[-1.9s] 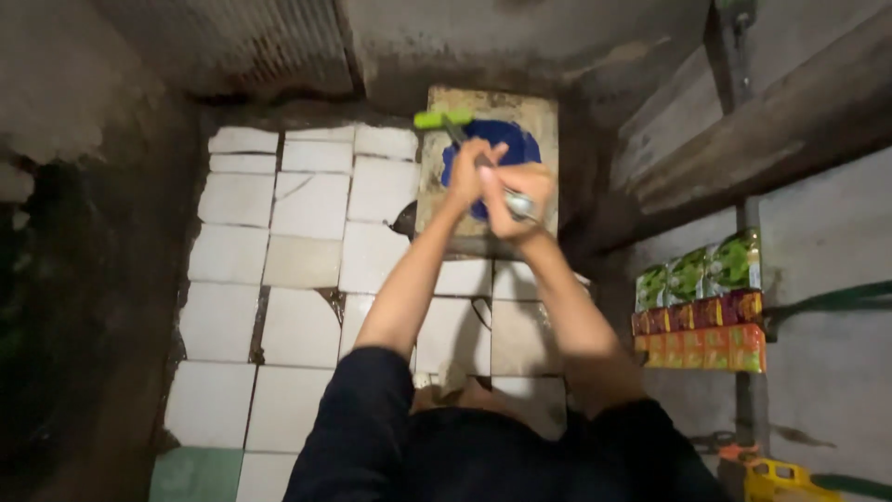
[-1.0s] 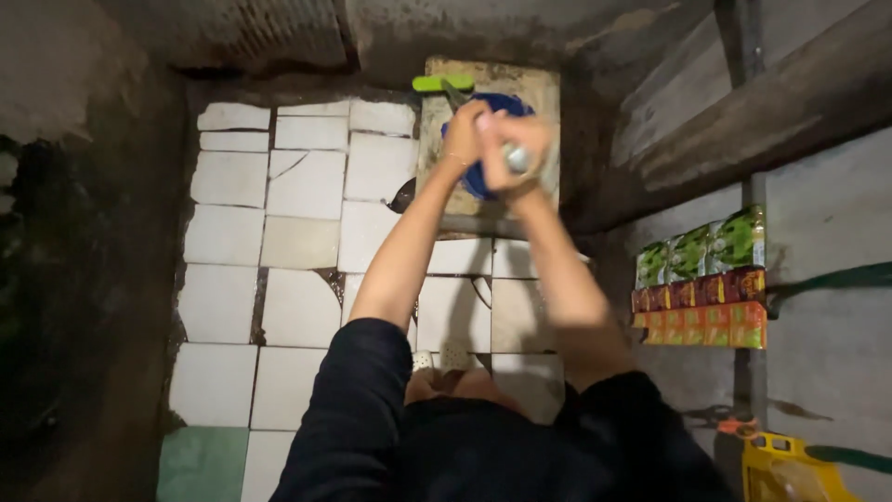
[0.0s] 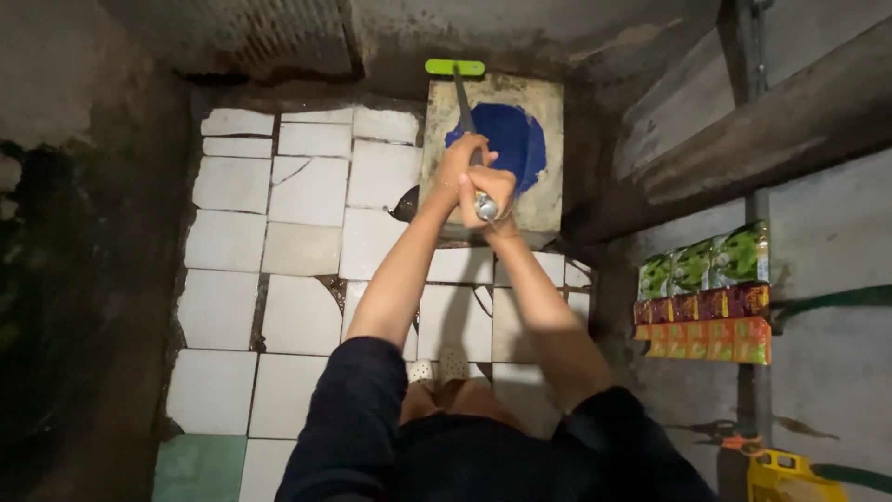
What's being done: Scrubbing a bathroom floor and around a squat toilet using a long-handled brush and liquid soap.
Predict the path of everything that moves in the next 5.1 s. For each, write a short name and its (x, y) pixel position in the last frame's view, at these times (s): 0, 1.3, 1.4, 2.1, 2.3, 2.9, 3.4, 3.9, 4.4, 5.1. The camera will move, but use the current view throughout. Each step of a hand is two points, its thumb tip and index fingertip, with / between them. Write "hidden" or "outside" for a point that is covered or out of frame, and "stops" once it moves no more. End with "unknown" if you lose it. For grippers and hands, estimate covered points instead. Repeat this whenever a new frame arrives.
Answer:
long-handled scrub brush with green head: (468, 125) (487, 177) (484, 175) (505, 179) (501, 175) (493, 194) (517, 180) (503, 193) stops
left hand: (487, 155)/(488, 144) (530, 190)/(521, 182) (524, 195)/(510, 191) (544, 205)/(548, 182) (541, 189)/(535, 172) (522, 186)/(525, 162) (515, 188)/(523, 165) (529, 201)/(526, 185) (509, 202)/(510, 183) (529, 217)/(529, 199)
right hand: (466, 177)/(467, 190) (526, 209)/(531, 228) (520, 225)/(522, 237) (552, 194)/(549, 194) (555, 175)/(549, 184) (538, 175)/(537, 165) (572, 158)/(581, 149) (521, 183)/(514, 176) (551, 192)/(542, 189) (521, 220)/(521, 215)

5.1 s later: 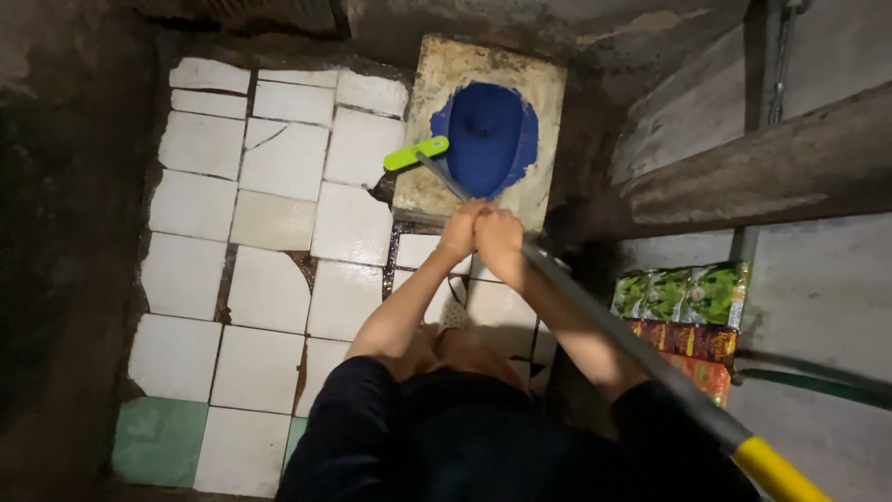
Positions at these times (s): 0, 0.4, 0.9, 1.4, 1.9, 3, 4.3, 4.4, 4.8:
long-handled scrub brush with green head: (471, 204) (479, 195) (478, 197) (487, 214) (489, 224) (482, 202) (522, 267) (517, 256) (539, 268)
left hand: (492, 228)/(494, 208) (496, 214)/(503, 199) (494, 208)/(504, 203) (500, 231)/(509, 215) (501, 239)/(510, 222) (483, 222)/(502, 205) (537, 289)/(546, 272) (527, 277)/(535, 259) (553, 293)/(562, 275)
right hand: (483, 231)/(484, 225) (495, 215)/(496, 215) (500, 218)/(503, 217) (506, 232)/(512, 228) (494, 224)/(496, 221) (493, 225)/(495, 228) (545, 296)/(547, 280) (533, 285)/(535, 277) (567, 298)/(564, 279)

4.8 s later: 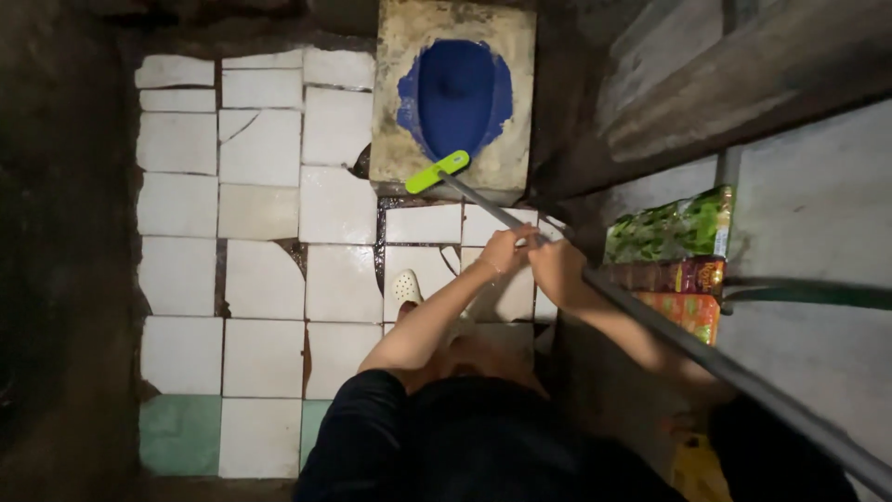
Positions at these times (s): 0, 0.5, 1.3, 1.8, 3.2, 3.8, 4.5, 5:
long-handled scrub brush with green head: (513, 224) (528, 221) (530, 219) (528, 216) (554, 181) (551, 149) (548, 149) (544, 138)
left hand: (531, 249)/(539, 229) (546, 251)/(557, 228) (535, 246)/(549, 229) (540, 246)/(548, 229) (562, 222)/(575, 192) (556, 185)/(568, 156) (560, 186)/(568, 159) (547, 178)/(565, 147)
right hand: (543, 252)/(539, 233) (553, 251)/(555, 242) (536, 251)/(545, 237) (533, 245)/(543, 233) (560, 219)/(565, 214) (557, 184)/(559, 180) (557, 186)/(561, 183) (557, 171)/(561, 164)

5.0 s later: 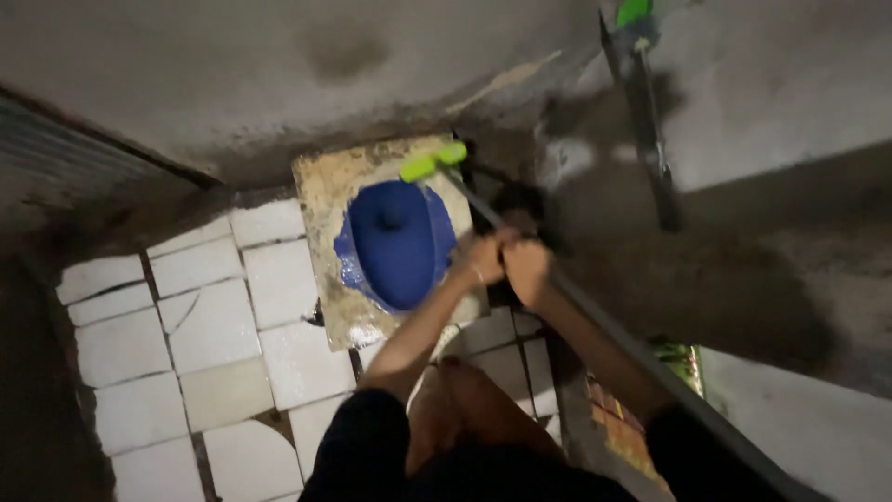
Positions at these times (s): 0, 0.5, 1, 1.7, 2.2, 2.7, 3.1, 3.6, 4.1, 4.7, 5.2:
long-handled scrub brush with green head: (496, 223) (492, 217) (476, 209) (442, 214) (424, 229) (402, 241) (403, 257) (422, 234) (415, 261) (410, 275) (411, 297)
left hand: (508, 262)/(517, 228) (508, 257)/(510, 222) (492, 243)/(497, 210) (459, 241)/(454, 221) (441, 246)/(435, 226) (421, 263)/(417, 248) (433, 275)/(423, 257) (457, 256)/(444, 228) (443, 279)/(433, 257) (433, 289)/(427, 270) (432, 310)/(428, 293)
right hand: (516, 250)/(518, 243) (508, 247)/(511, 242) (497, 238)/(500, 232) (461, 237)/(465, 234) (442, 245)/(444, 245) (419, 256)/(424, 256) (435, 278)/(436, 274) (456, 256)/(456, 249) (447, 279)/(439, 259) (442, 290)/(444, 286) (442, 311)/(444, 303)

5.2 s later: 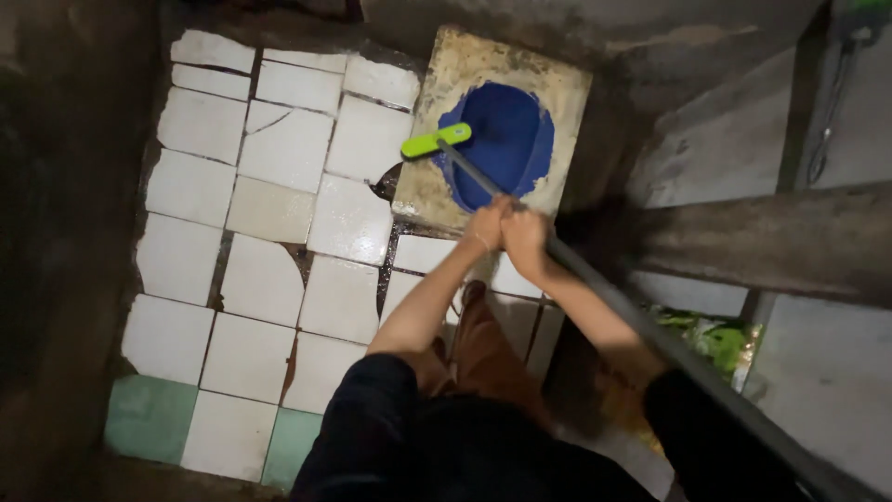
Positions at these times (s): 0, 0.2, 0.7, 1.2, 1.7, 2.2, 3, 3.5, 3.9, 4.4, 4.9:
long-handled scrub brush with green head: (498, 195) (493, 196) (599, 268) (641, 265) (618, 249) (603, 254) (411, 277) (327, 331) (250, 382) (139, 485) outside
left hand: (516, 214)/(518, 197) (512, 212)/(514, 194) (610, 309)/(624, 275) (646, 294)/(658, 273) (620, 276)/(626, 254) (606, 288)/(612, 260) (433, 275)/(440, 259) (366, 311)/(359, 293) (269, 353)/(270, 344) (176, 412)/(177, 423) (134, 460)/(152, 470)
right hand: (520, 222)/(522, 217) (511, 217)/(520, 209) (614, 294)/(619, 296) (639, 284)/(645, 289) (618, 274)/(625, 273) (606, 284)/(610, 282) (455, 275)/(457, 270) (370, 302)/(376, 300) (294, 396)/(274, 388) outside outside

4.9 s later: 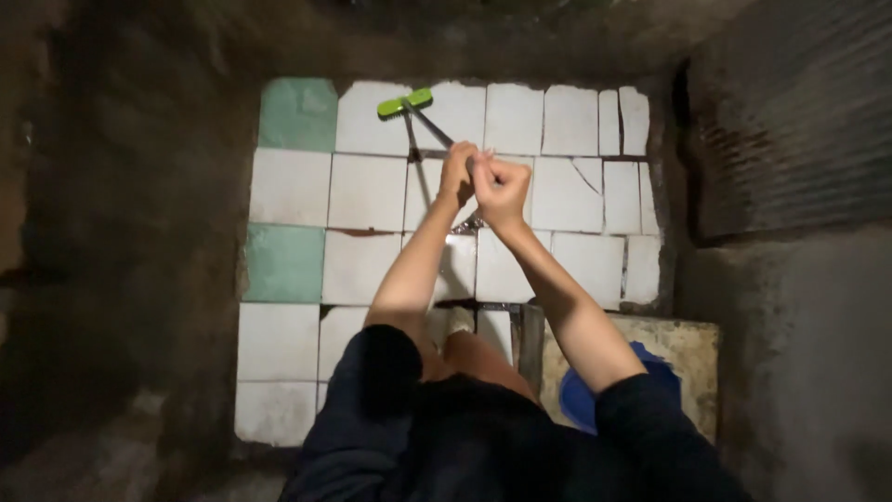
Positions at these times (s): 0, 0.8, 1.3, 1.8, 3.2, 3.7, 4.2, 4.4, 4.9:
long-handled scrub brush with green head: (452, 146) (507, 163) (569, 165) (667, 185) (710, 203) (644, 155) (572, 162) (539, 183) (474, 192)
left hand: (493, 156)/(478, 169) (533, 157)/(528, 161) (594, 171)/(580, 172) (667, 177)/(649, 181) (726, 217)/(714, 215) (659, 154)/(640, 160) (589, 156)/(572, 162) (551, 184)/(538, 191) (502, 185)/(495, 185)
right hand: (481, 155)/(490, 184) (531, 136)/(517, 170) (614, 143)/(590, 181) (787, 134)/(745, 178) (794, 186)/(763, 211) (704, 136)/(699, 175) (611, 150)/(600, 173) (577, 165)/(574, 195) (495, 178)/(490, 203)

